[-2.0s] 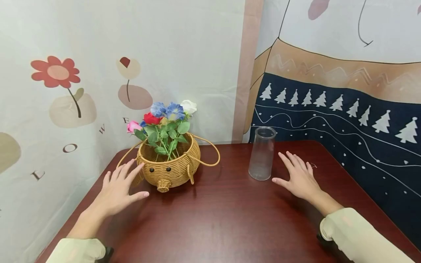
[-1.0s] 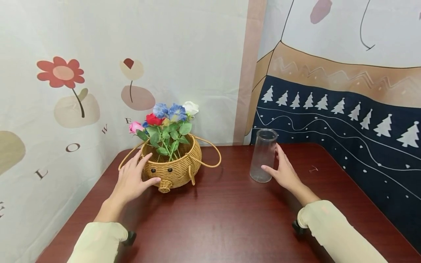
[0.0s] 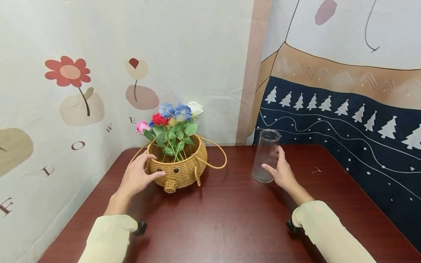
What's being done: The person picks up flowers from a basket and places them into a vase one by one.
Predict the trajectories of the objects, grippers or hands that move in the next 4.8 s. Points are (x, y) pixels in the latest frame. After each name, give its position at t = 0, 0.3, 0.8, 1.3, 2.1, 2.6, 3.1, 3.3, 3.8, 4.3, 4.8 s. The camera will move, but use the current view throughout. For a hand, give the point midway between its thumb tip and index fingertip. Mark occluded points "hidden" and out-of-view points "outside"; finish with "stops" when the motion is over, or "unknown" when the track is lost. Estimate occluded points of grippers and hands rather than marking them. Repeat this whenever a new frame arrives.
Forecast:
wicker pig-shaped basket: (176, 166) (179, 167) (187, 168) (193, 169) (201, 170) stops
white rose: (195, 109) (195, 109) (200, 109) (202, 108) (207, 107) stops
light blue iris flower: (180, 113) (181, 113) (186, 112) (192, 113) (202, 113) (207, 114) stops
left hand: (154, 166) (157, 167) (165, 169) (170, 170) (180, 171) (184, 172) (181, 167) (178, 161) stops

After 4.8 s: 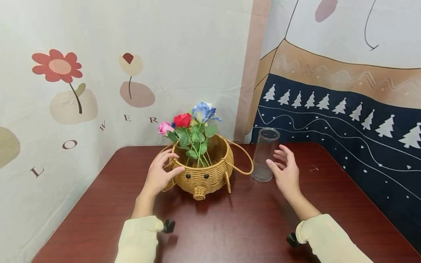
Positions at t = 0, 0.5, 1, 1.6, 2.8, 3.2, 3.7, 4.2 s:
right hand: (268, 153) (251, 150) (229, 137) (212, 126) (194, 133) (192, 137) (194, 135) (196, 140)

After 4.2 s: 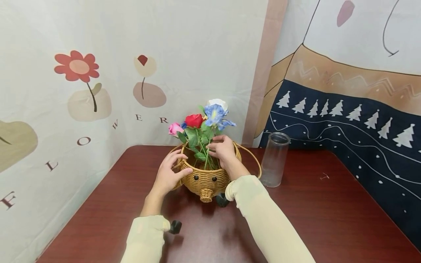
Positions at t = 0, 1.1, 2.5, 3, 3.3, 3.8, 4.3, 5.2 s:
white rose: (218, 104) (219, 89) (280, 64) (279, 49) (289, 43) (324, 24) (317, 41) (307, 69)
right hand: (204, 142) (206, 135) (246, 115) (256, 108) (265, 104) (283, 92) (286, 102) (277, 124)

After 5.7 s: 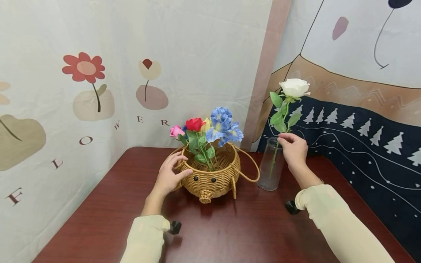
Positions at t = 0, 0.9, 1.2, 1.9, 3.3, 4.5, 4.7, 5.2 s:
white rose: (295, 88) (289, 107) stops
light blue iris flower: (223, 128) (223, 128) (223, 128) (223, 128) (224, 128) (249, 120) (253, 119) (268, 114)
right hand: (274, 136) (270, 137) (262, 142) (233, 154) (199, 146) (216, 132) (221, 131) (232, 129)

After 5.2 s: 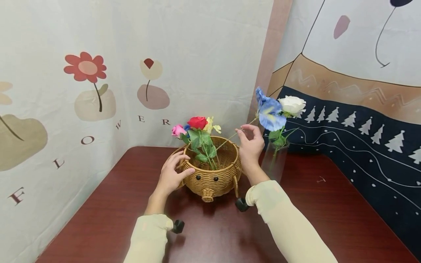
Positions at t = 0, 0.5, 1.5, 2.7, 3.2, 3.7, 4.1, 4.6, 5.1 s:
light blue iris flower: (270, 113) (267, 108) (292, 107) (356, 78) (354, 78) (330, 97) (330, 105) (316, 109) (313, 111)
right hand: (234, 128) (240, 130) (258, 124) (315, 102) (318, 105) (300, 121) (299, 127) (289, 131) (292, 133)

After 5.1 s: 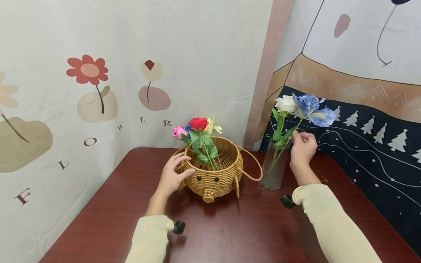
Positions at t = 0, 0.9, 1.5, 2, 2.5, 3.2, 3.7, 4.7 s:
light blue iris flower: (313, 110) (312, 117) (302, 131) stops
right hand: (292, 133) (289, 138) (288, 144) (279, 151) (261, 151) (231, 144) (212, 137) (205, 141)

